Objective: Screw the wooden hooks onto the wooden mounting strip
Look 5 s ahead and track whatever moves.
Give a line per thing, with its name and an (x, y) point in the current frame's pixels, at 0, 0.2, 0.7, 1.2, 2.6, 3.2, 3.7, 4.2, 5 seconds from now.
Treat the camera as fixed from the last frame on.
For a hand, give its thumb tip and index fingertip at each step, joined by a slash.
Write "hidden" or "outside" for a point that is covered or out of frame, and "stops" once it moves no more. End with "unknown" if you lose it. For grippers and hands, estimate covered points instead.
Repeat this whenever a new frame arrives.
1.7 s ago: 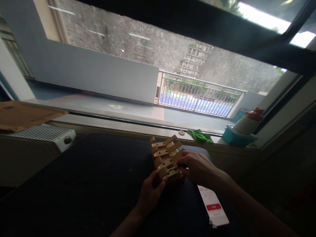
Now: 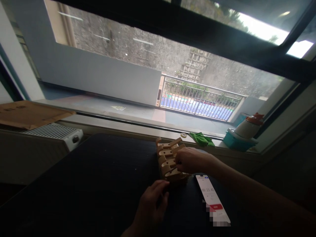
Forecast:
left hand: (166, 192)/(169, 182) (174, 200)/(174, 178) (178, 194)/(173, 172) (176, 193)/(173, 173) (175, 193)/(172, 173) (174, 192)/(173, 172) (173, 193)/(172, 172) (173, 192)/(173, 172) (174, 192)/(173, 176)
right hand: (180, 167)/(182, 169) (179, 167)/(181, 168) (176, 165)/(178, 166) (180, 163)/(178, 167) (174, 163)/(174, 166) (176, 163)/(177, 166) (177, 163)/(176, 166) (177, 164)/(176, 167) (172, 170)/(172, 171)

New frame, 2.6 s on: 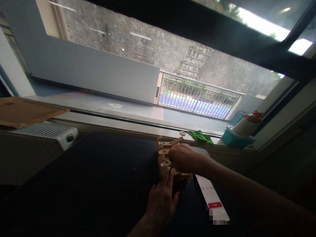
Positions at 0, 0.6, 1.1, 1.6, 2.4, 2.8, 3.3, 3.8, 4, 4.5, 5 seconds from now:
right hand: (174, 162)/(174, 165) (176, 162)/(177, 165) (177, 162)/(176, 165) (177, 163)/(176, 166) (172, 169)/(172, 170) (176, 169)/(173, 164) (174, 161)/(178, 162) (178, 166)/(178, 167) (174, 163)/(179, 165) (177, 165)/(179, 167) (179, 168)/(177, 170)

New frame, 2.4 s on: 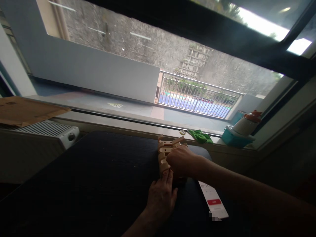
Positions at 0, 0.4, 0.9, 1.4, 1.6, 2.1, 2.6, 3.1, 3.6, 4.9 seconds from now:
right hand: (172, 166)/(172, 167) (176, 167)/(173, 161) (174, 159)/(178, 160) (178, 163)/(178, 165) (175, 161)/(179, 163) (178, 162)/(179, 165) (179, 165)/(177, 167) unknown

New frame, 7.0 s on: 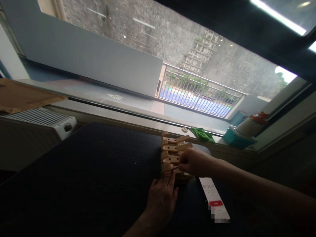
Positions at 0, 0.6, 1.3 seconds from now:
right hand: (180, 167)/(185, 172) (179, 170)/(177, 172) (179, 171)/(177, 171)

